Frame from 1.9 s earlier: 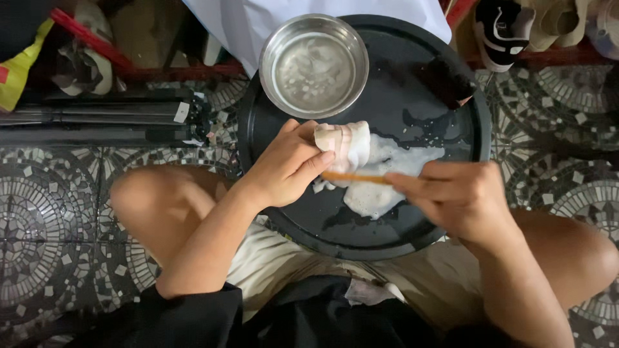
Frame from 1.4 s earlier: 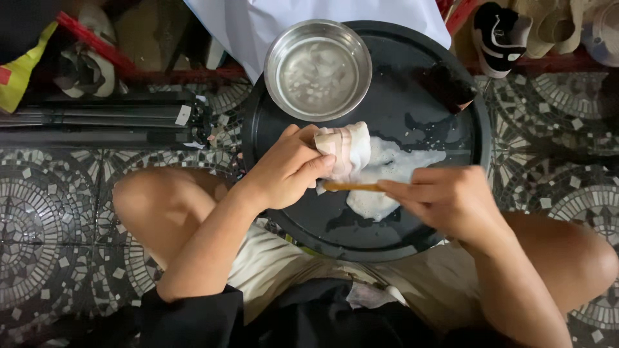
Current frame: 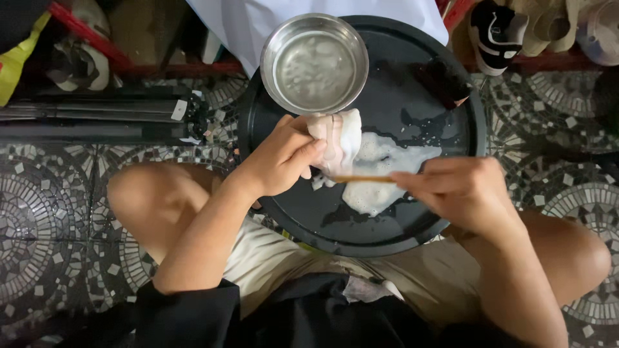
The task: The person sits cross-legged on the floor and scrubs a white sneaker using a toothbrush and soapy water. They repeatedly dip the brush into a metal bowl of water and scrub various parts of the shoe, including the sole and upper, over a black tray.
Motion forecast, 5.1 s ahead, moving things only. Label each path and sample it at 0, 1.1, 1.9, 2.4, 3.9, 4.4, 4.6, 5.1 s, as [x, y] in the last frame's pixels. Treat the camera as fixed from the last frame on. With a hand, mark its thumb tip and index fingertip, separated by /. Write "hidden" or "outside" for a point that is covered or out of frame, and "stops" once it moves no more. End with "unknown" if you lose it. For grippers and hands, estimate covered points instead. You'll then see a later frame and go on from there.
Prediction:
small white and pink sneaker: [336, 141] [355, 153] [353, 179] [353, 182] [353, 195] [353, 195] [352, 195] [354, 191]
orange toothbrush: [372, 179] [387, 176] [412, 178] [397, 189] [380, 179] [388, 179] [401, 172] [460, 141]
left hand: [319, 142]/[313, 175] [340, 166]/[324, 180] [341, 184]/[329, 188] [346, 180]/[322, 191] [344, 187]/[328, 200] [345, 192]/[324, 201] [337, 185]/[326, 203] [344, 202]/[330, 200]
right hand: [402, 181]/[395, 177] [419, 190]/[415, 173] [440, 190]/[440, 169] [421, 198]/[419, 176] [401, 183]/[399, 165] [408, 185]/[404, 169] [421, 176]/[416, 159] [477, 146]/[476, 133]

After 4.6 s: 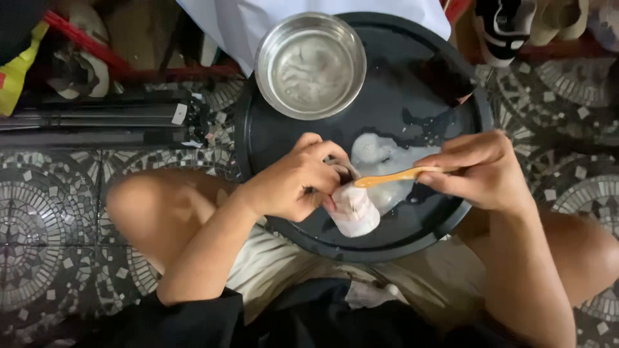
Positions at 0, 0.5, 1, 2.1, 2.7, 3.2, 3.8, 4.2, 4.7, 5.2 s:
small white and pink sneaker: [350, 201] [352, 197] [343, 197] [352, 201] [349, 206] [353, 207] [357, 206] [358, 204] [345, 201] [335, 200]
orange toothbrush: [401, 176] [463, 142] [418, 150] [386, 198] [375, 212] [390, 212] [392, 221] [404, 223] [377, 215] [388, 188]
left hand: [335, 191]/[324, 210] [341, 209]/[327, 206] [346, 208]/[324, 202] [347, 177]/[343, 200] [357, 189]/[349, 202] [362, 194]/[359, 199] [363, 187]/[343, 206] [361, 187]/[355, 194] [352, 182]/[348, 187] [339, 174]/[345, 186]
right hand: [422, 180]/[417, 163] [481, 147]/[479, 133] [441, 161]/[435, 147] [411, 199]/[404, 181] [403, 215]/[394, 197] [429, 225]/[418, 197] [424, 233]/[422, 221] [443, 241]/[427, 213] [408, 222]/[400, 203] [415, 194]/[406, 174]

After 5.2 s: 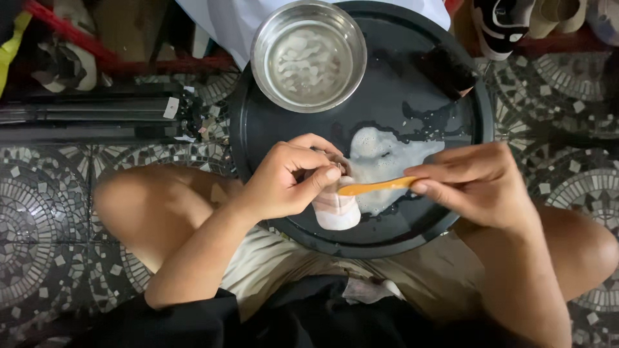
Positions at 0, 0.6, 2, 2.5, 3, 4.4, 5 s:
small white and pink sneaker: [335, 197] [343, 199] [326, 179] [334, 191] [347, 194] [333, 194] [328, 193]
orange toothbrush: [389, 185] [388, 176] [369, 186] [377, 207] [374, 219] [388, 186] [380, 182]
left hand: [338, 170]/[345, 182] [353, 200]/[332, 199] [330, 161]/[327, 171] [337, 168]/[341, 182] [352, 175]/[352, 183] [332, 163]/[345, 165] [321, 163]/[321, 177]
right hand: [416, 190]/[408, 170] [418, 181]/[411, 166] [392, 187]/[386, 178] [412, 209]/[400, 195] [405, 226]/[402, 215] [426, 195]/[418, 179] [409, 189]/[401, 170]

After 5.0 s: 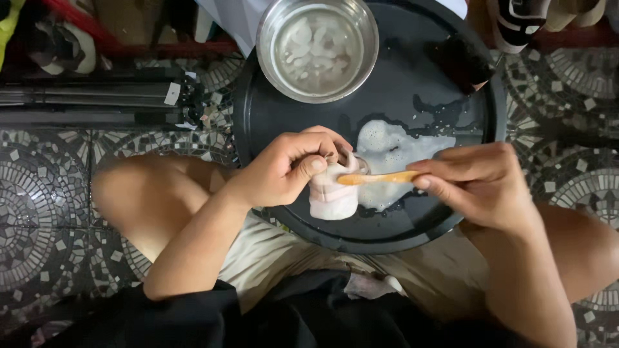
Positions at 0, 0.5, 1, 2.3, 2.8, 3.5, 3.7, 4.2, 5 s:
small white and pink sneaker: [335, 188] [331, 184] [333, 173] [340, 176] [342, 179] [345, 184] [346, 183] [347, 187] [342, 187]
orange toothbrush: [388, 178] [381, 175] [425, 105] [398, 210] [398, 220] [409, 204] [405, 214] [402, 199] [402, 209]
left hand: [328, 157]/[327, 171] [321, 157]/[323, 168] [319, 151]/[322, 163] [318, 166]/[324, 164] [335, 179]/[323, 202] [336, 185]/[330, 206] [338, 185]/[324, 205] [336, 188]/[326, 203] [332, 186]/[330, 192]
right hand: [418, 186]/[410, 166] [401, 179]/[392, 173] [453, 128]/[455, 111] [435, 221]/[439, 214] [428, 237]/[437, 221] [442, 219]/[442, 206] [435, 228]/[434, 213] [431, 214]/[428, 201] [429, 222]/[428, 206]

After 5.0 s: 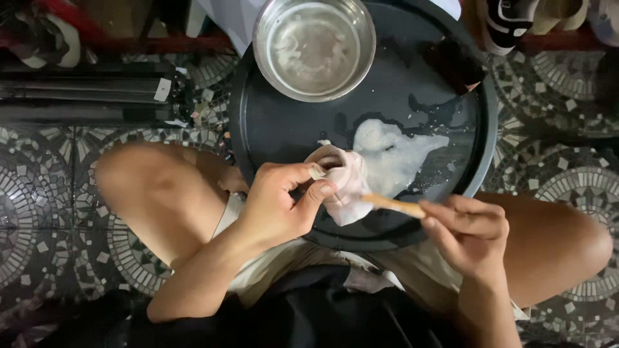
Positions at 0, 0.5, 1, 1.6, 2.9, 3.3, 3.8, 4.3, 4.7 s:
small white and pink sneaker: [341, 184] [338, 182] [331, 178] [321, 180] [305, 175] [306, 177] stops
orange toothbrush: [399, 206] [401, 205] [376, 212] [355, 220] [342, 208] [374, 177] [362, 188] [376, 177] [346, 205]
left hand: [332, 183]/[329, 189] [328, 179]/[341, 168] [324, 171]/[327, 187] [291, 184]/[305, 187] [264, 181]/[270, 195] [266, 180]/[280, 187] [262, 177]/[275, 187] [265, 183]/[281, 187] [265, 185]/[285, 177]
right hand: [425, 219]/[425, 203] [431, 217]/[431, 206] [400, 224]/[395, 215] [378, 238]/[381, 222] [364, 235]/[366, 219] [389, 206]/[387, 197] [382, 214]/[381, 214] [393, 209]/[393, 193] [366, 233]/[369, 215]

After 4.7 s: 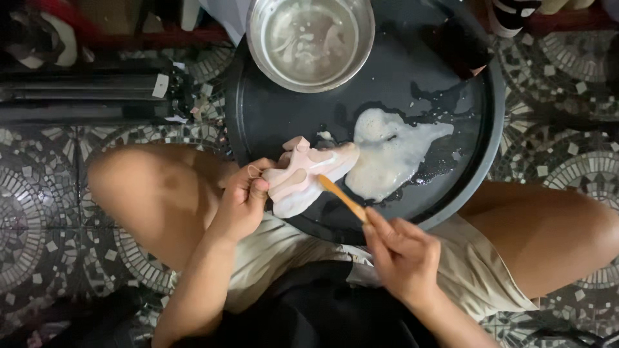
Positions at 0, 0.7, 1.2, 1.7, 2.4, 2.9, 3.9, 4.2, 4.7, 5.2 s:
small white and pink sneaker: [308, 175] [308, 175] [311, 173] [313, 172] [311, 161] [317, 170] [317, 168] [319, 173] [317, 165] [314, 157]
orange toothbrush: [346, 200] [356, 193] [341, 207] [356, 196] [336, 205] [358, 189] [399, 168] [359, 194] [397, 165] [355, 198]
left hand: [263, 181]/[284, 173] [263, 182]/[282, 172] [270, 179]/[273, 193] [274, 179]/[281, 191] [264, 169]/[290, 151] [268, 175]/[288, 152] [261, 169]/[283, 154] [265, 172]/[290, 155] [260, 166]/[278, 153] [257, 162]/[274, 150]
right hand: [368, 228]/[370, 210] [375, 216]/[370, 217] [365, 238]/[368, 222] [375, 219]/[376, 201] [359, 228]/[363, 217] [379, 214]/[383, 205] [409, 200]/[419, 193] [380, 218]/[388, 209] [405, 197]/[412, 185] [379, 223]/[377, 215]

